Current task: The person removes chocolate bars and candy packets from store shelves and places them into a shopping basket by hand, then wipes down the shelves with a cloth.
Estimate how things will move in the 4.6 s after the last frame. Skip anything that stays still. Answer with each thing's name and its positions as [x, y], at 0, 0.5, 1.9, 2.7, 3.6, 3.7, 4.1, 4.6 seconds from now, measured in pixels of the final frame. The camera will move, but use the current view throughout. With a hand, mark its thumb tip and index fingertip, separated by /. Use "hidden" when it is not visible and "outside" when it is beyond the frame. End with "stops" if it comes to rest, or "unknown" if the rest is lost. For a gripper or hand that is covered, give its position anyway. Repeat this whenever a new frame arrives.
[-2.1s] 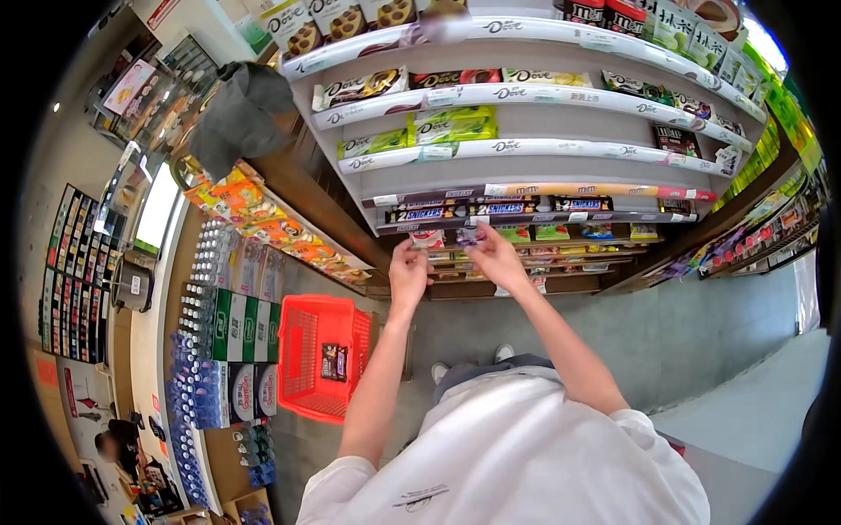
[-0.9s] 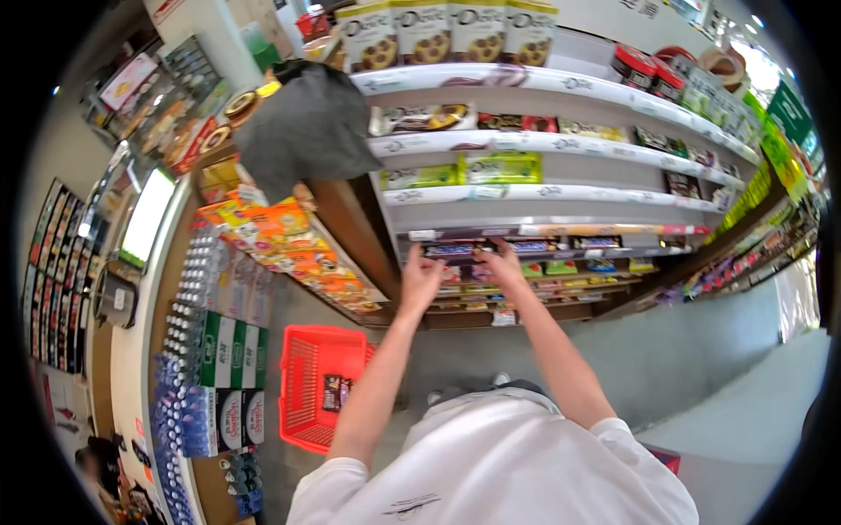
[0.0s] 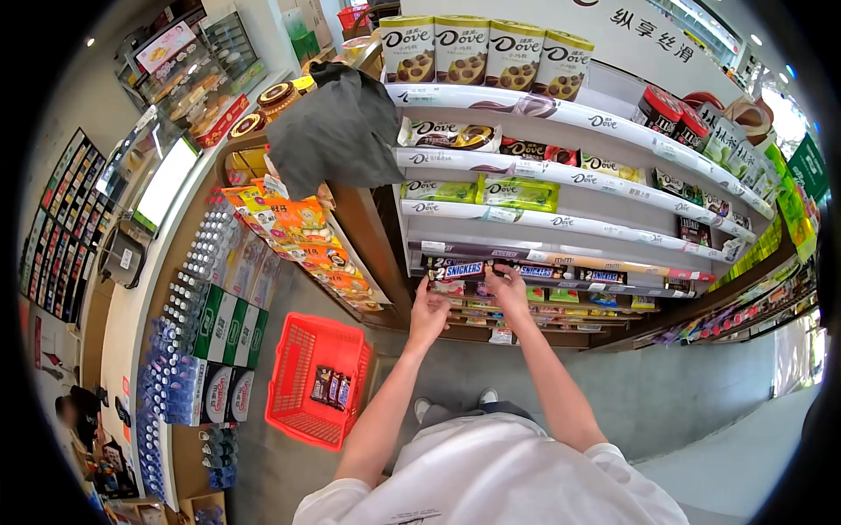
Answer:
Snickers chocolate bar: [459, 270] [476, 306] [314, 411] [325, 390] [340, 390] stops
left hand: [447, 300]/[428, 277] [445, 308]/[444, 314] [319, 429]/[320, 428] [328, 401]/[331, 405] [354, 395]/[361, 392] [373, 395]/[380, 393] [466, 383]/[472, 394] [449, 337]/[447, 332]
right hand: [489, 274]/[494, 267] [504, 305]/[506, 304] [324, 386]/[327, 382] [338, 369]/[341, 367] [404, 354]/[404, 349] [427, 351]/[427, 346] [565, 346]/[557, 350] [553, 316]/[548, 310]

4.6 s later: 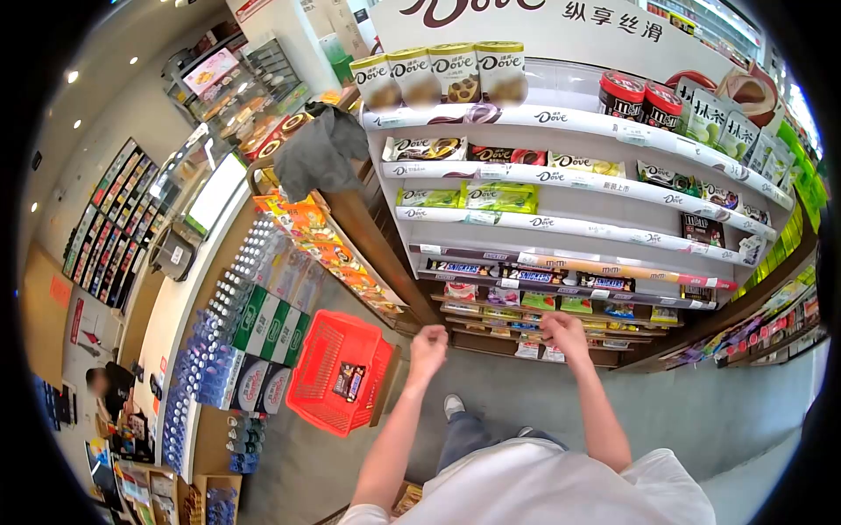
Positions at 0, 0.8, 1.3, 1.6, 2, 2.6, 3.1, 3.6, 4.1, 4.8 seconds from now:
Snickers chocolate bar: [461, 268] [461, 268] [460, 269] [459, 263] [452, 265] [449, 264] [457, 272] [459, 315] [393, 378] [315, 402]
left hand: [442, 333]/[443, 330] [434, 284]/[423, 262] [436, 282]/[428, 266] [437, 274]/[431, 263] [435, 275]/[426, 260] [429, 306]/[427, 290] [430, 294]/[431, 288] [435, 326]/[450, 320] [387, 385]/[390, 373] [309, 409]/[315, 404]
right hand: [545, 320]/[543, 314] [472, 289]/[499, 273] [471, 282]/[495, 269] [468, 276]/[489, 264] [468, 281]/[487, 268] [477, 269]/[479, 271] [486, 290]/[489, 288] [479, 327]/[477, 323] [426, 389]/[423, 386] [325, 400]/[324, 398]

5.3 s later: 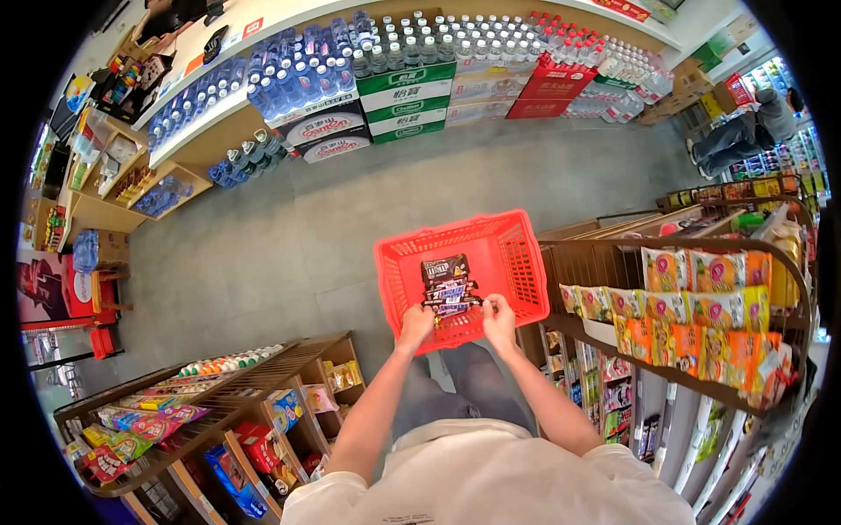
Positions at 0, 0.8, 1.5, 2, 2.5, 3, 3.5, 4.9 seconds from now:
Snickers chocolate bar: [645, 443] [645, 443] [645, 443] [645, 443] [645, 443] [645, 443] [643, 443] [534, 404]
left hand: [424, 305]/[427, 313] [443, 306]/[446, 309] [502, 392]/[501, 386] [568, 469]/[554, 471] [616, 466]/[616, 460] [642, 444]/[655, 418] [646, 440]/[654, 418] [498, 426]/[499, 390]
right hand: [486, 301]/[484, 300] [490, 295]/[492, 288] [540, 396]/[543, 390] [587, 472]/[589, 467] [619, 486]/[626, 478] [639, 462]/[647, 458] [642, 457]/[644, 453] [540, 427]/[561, 408]

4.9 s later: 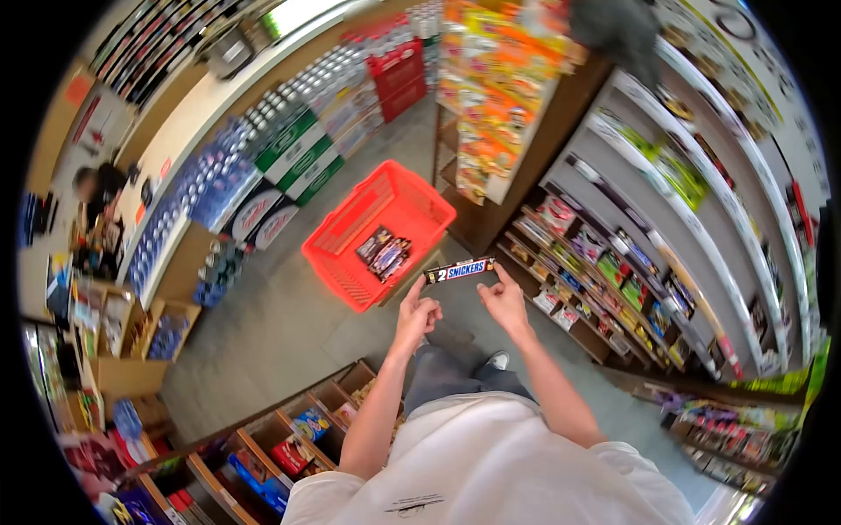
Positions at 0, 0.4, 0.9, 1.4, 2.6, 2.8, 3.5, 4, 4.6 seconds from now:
Snickers chocolate bar: [460, 270] [379, 267] [376, 264] [382, 249] [395, 256] stops
left hand: [433, 304]/[422, 278] [357, 297]/[352, 280] [361, 282]/[361, 280] [370, 262]/[373, 262] [378, 252]/[386, 251] [431, 270]/[443, 271] [606, 288]/[605, 273] [616, 258]/[612, 223] [628, 252]/[620, 229]
right hand: [483, 288]/[498, 263] [399, 276]/[414, 251] [397, 263]/[403, 242] [394, 241]/[393, 239] [448, 238]/[445, 232] [491, 265]/[487, 260] [635, 310]/[643, 302] [646, 282]/[661, 280] [647, 276]/[663, 269]

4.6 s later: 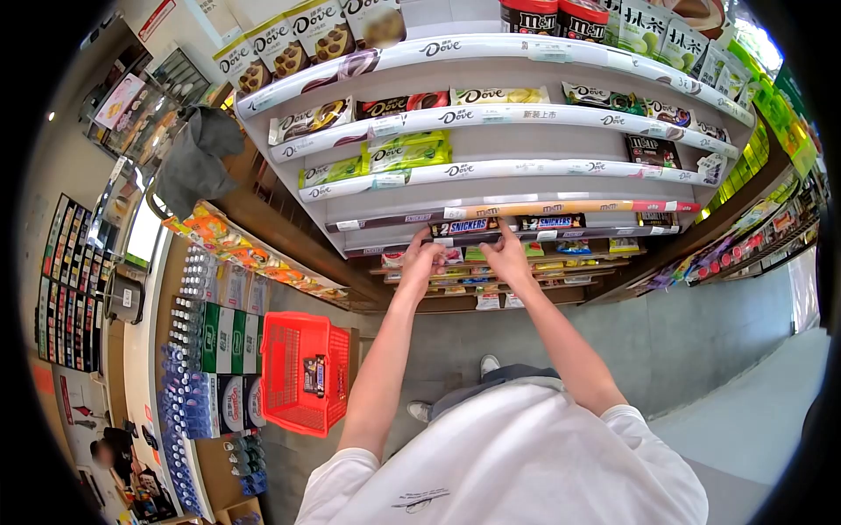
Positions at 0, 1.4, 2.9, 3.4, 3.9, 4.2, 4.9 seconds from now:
Snickers chocolate bar: [465, 226] [302, 383] [321, 375] [323, 377] [323, 377] [323, 377] hidden
left hand: [442, 247]/[429, 230] [294, 412]/[287, 401] [315, 389]/[322, 390] [283, 401]/[287, 395] [303, 394]/[313, 394] [370, 380]/[380, 378] [547, 347]/[552, 345]
right hand: [482, 247]/[501, 220] [311, 390]/[319, 361] [311, 363]/[314, 360] [280, 356]/[286, 361] [327, 357]/[325, 366] [416, 352]/[405, 346] [590, 330]/[579, 326]

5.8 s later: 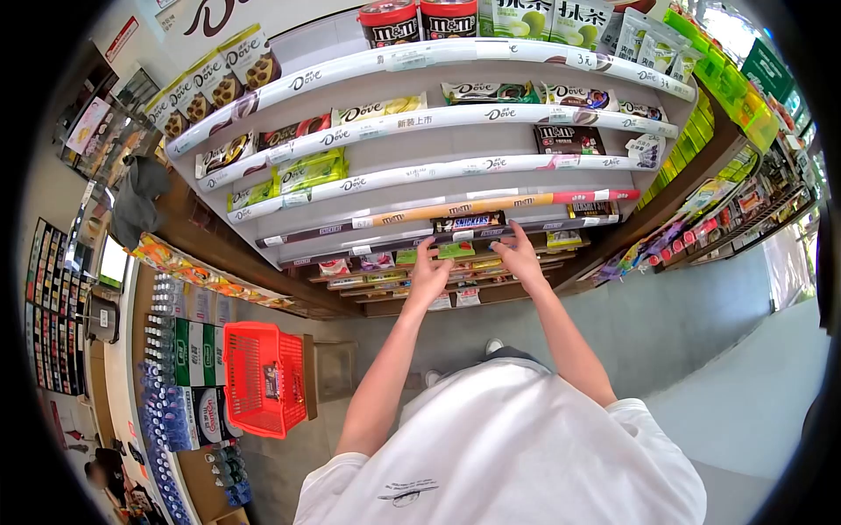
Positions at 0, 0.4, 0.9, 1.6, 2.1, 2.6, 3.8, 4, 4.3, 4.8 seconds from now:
Snickers chocolate bar: [469, 223] [469, 223] [469, 219] [488, 227] [489, 234] [364, 323] [252, 389] [260, 385] [269, 384] [246, 384]
left hand: [448, 261]/[428, 238] [448, 244]/[429, 227] [450, 252]/[433, 229] [468, 256]/[451, 231] [469, 267]/[448, 239] [375, 365]/[348, 347] [255, 406]/[261, 403] [265, 398]/[273, 399] [272, 397]/[277, 397] [252, 410]/[255, 407]
right hand: [494, 244]/[512, 222] [488, 238]/[504, 217] [489, 234]/[502, 215] [512, 263]/[524, 234] [513, 267]/[524, 235] [394, 337]/[394, 296] [254, 378]/[259, 367] [260, 377]/[263, 367] [270, 377]/[274, 369] [251, 361]/[258, 350]

